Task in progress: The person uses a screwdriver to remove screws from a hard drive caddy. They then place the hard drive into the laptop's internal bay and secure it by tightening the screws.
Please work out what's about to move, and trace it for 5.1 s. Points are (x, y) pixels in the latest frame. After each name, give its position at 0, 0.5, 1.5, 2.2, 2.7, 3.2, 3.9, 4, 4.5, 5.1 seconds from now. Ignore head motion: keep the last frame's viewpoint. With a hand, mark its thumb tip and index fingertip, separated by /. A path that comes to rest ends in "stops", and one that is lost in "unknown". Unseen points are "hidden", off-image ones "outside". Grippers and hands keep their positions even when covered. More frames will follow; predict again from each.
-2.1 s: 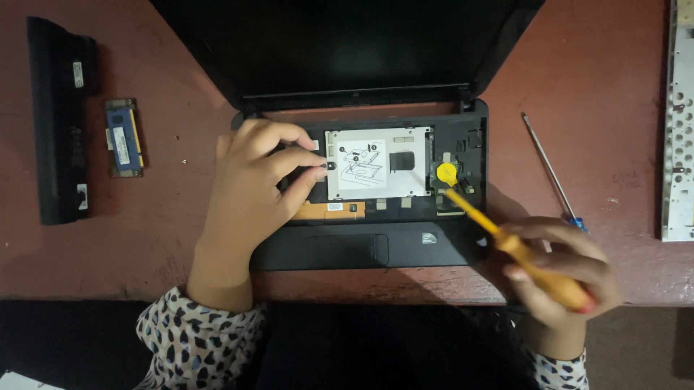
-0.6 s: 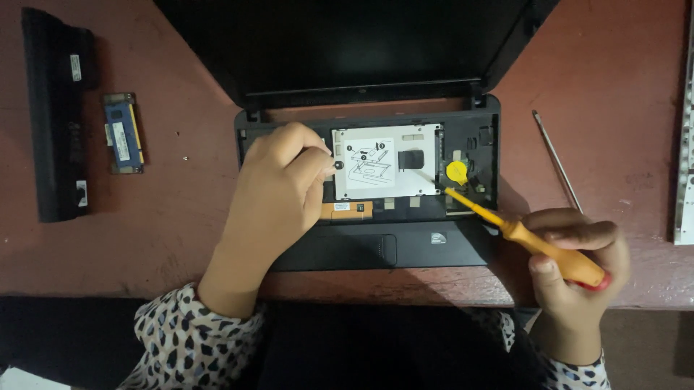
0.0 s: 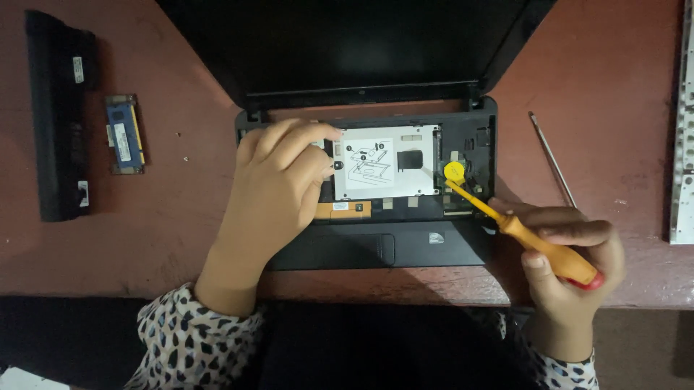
yellow screwdriver with red cap: (530, 238) (530, 237) (542, 235) (551, 224) (544, 218) (536, 342) outside outside outside (511, 259)
tiny metal screw: (179, 133) (179, 133) (179, 133) hidden hidden hidden (200, 332) (202, 331) (213, 325) hidden
left hand: (316, 167)/(322, 180) (321, 168)/(325, 175) (394, 191)/(391, 165) (157, 152)/(139, 130) (167, 159)/(179, 163) (217, 266)/(199, 277) (193, 342)/(131, 335) (196, 344)/(137, 335) (207, 337)/(150, 339) (304, 296)/(303, 216)
right hand: (530, 254)/(547, 238) (530, 253)/(546, 239) (541, 247)/(563, 235) (538, 227)/(575, 230) (537, 225)/(576, 230) (610, 388)/(580, 337) outside outside outside (523, 250)/(538, 239)

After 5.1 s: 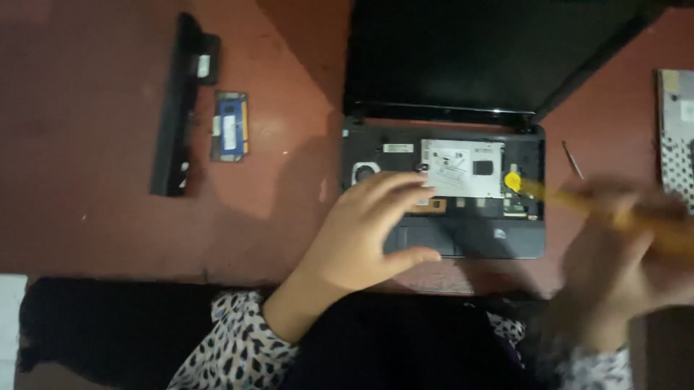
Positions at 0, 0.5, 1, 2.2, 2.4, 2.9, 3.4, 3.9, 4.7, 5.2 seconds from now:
yellow screwdriver with red cap: (618, 217) (635, 112) (609, 103) (584, 106) (595, 115) (595, 106) (590, 99) (591, 101) (602, 103) (605, 111)
left hand: (439, 254)/(434, 189) (472, 271)/(483, 177) (474, 271)/(482, 174) stops
right hand: (635, 205)/(638, 201) (597, 115)/(635, 94) (577, 108)/(613, 82) (555, 119)/(577, 85) (539, 116)/(574, 99) (559, 111)/(581, 88) (567, 113)/(574, 80) (553, 111)/(569, 87) (596, 120)/(580, 86) (547, 110)/(573, 98)

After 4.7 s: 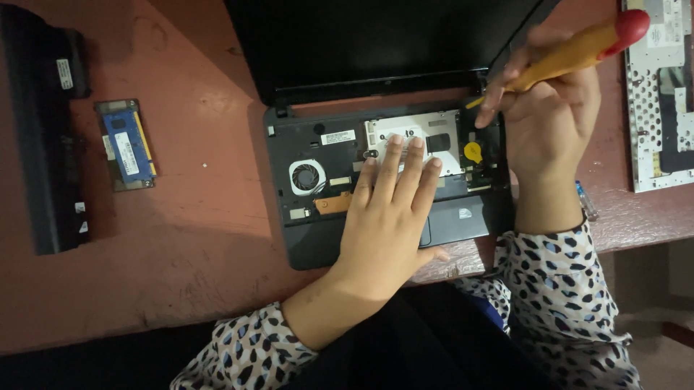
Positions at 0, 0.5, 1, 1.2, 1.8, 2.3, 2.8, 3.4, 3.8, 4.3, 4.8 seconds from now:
yellow screwdriver with red cap: (558, 60) (563, 67) (545, 63) (547, 63) (553, 63) (550, 56) (553, 66) (553, 64) (535, 60) (554, 55) (553, 58)
right hand: (553, 83)/(532, 40) (497, 73)/(526, 54) (505, 82)/(534, 25) (503, 80)/(527, 36) (504, 73)/(524, 53) (527, 71)/(536, 18) (502, 76)/(533, 45) (507, 72)/(552, 27) (503, 87)/(525, 50) (531, 81)/(536, 31) (514, 75)/(545, 36)

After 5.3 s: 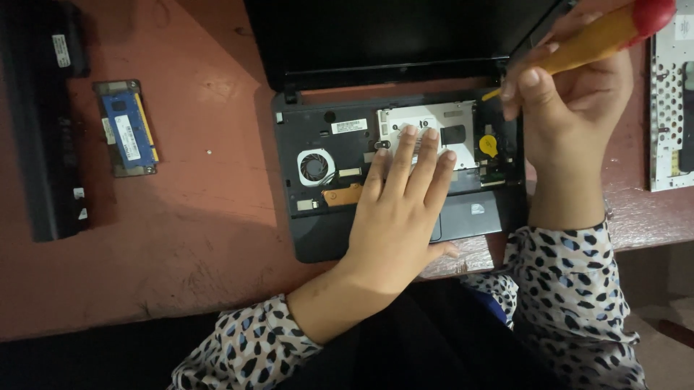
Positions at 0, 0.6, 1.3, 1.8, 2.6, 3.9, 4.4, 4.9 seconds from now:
yellow screwdriver with red cap: (580, 49) (569, 52) (571, 61) (578, 48) (578, 54) (576, 57) (569, 65) (578, 61)
left hand: (451, 251)/(451, 152) (452, 251)/(450, 153) (453, 251)/(451, 153) (452, 253)/(451, 153) (451, 251)/(452, 151) (454, 252)/(452, 154) (455, 252)/(453, 152) (457, 268)/(475, 174)
right hand: (527, 67)/(555, 48) (534, 71)/(547, 37) (527, 81)/(547, 23) (569, 63)/(561, 8) (556, 65)/(557, 29) (524, 68)/(549, 46) (527, 80)/(550, 56) (530, 66)/(566, 53)

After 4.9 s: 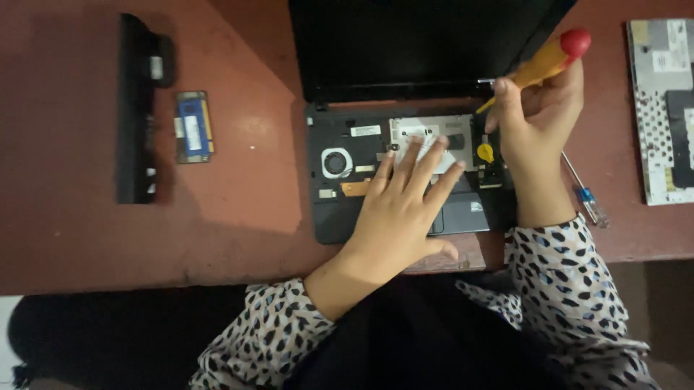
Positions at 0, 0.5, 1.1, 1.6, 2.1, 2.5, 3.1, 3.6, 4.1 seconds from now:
yellow screwdriver with red cap: (537, 70) (629, 89) (594, 255) (541, 283) (540, 286) (530, 277) (598, 144) (572, 138) (561, 144)
tiny metal screw: (253, 146) (256, 142) (311, 183) (388, 239) (395, 236) (394, 227) hidden hidden hidden
left hand: (453, 255)/(462, 163) (254, 152)/(254, 142) (362, 196)/(367, 192) (385, 245)/(380, 236) (395, 237)/(393, 229) (384, 227)/(386, 219) (442, 240)/(445, 173) (446, 236)/(444, 173) (445, 235)/(443, 172)
right hand: (501, 75)/(527, 65) (663, 107)/(637, 92) (637, 279)/(635, 242) (577, 322)/(500, 260) (565, 324)/(492, 259) (538, 295)/(549, 267) (577, 147)/(595, 110) (530, 140)/(551, 122) (522, 145)/(535, 132)

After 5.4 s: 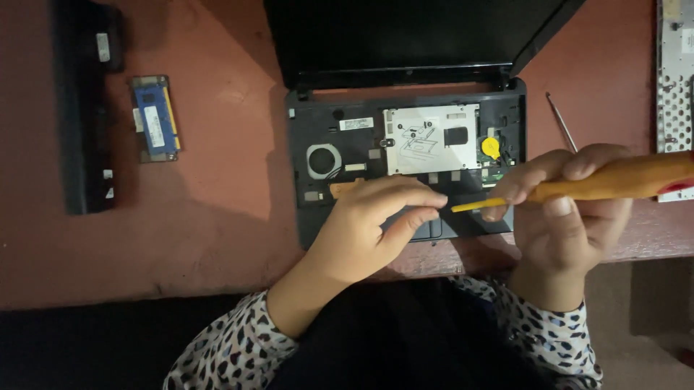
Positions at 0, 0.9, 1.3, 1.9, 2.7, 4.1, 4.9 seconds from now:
yellow screwdriver with red cap: (591, 186) (602, 258) (597, 259) (573, 290) (595, 168) (575, 157) (572, 145)
tiny metal screw: hidden (428, 230) (426, 231) (416, 219) hidden hidden hidden
left hand: (435, 212)/(443, 201) (417, 230)/(428, 224) (418, 233)/(425, 227) (408, 218)/(417, 213) (444, 246)/(442, 170) stops
right hand: (555, 191)/(569, 175) (597, 260)/(617, 246) (602, 261)/(623, 252) (537, 282)/(585, 270) (567, 172)/(570, 151) (516, 144)/(560, 137) (522, 140)/(569, 122)

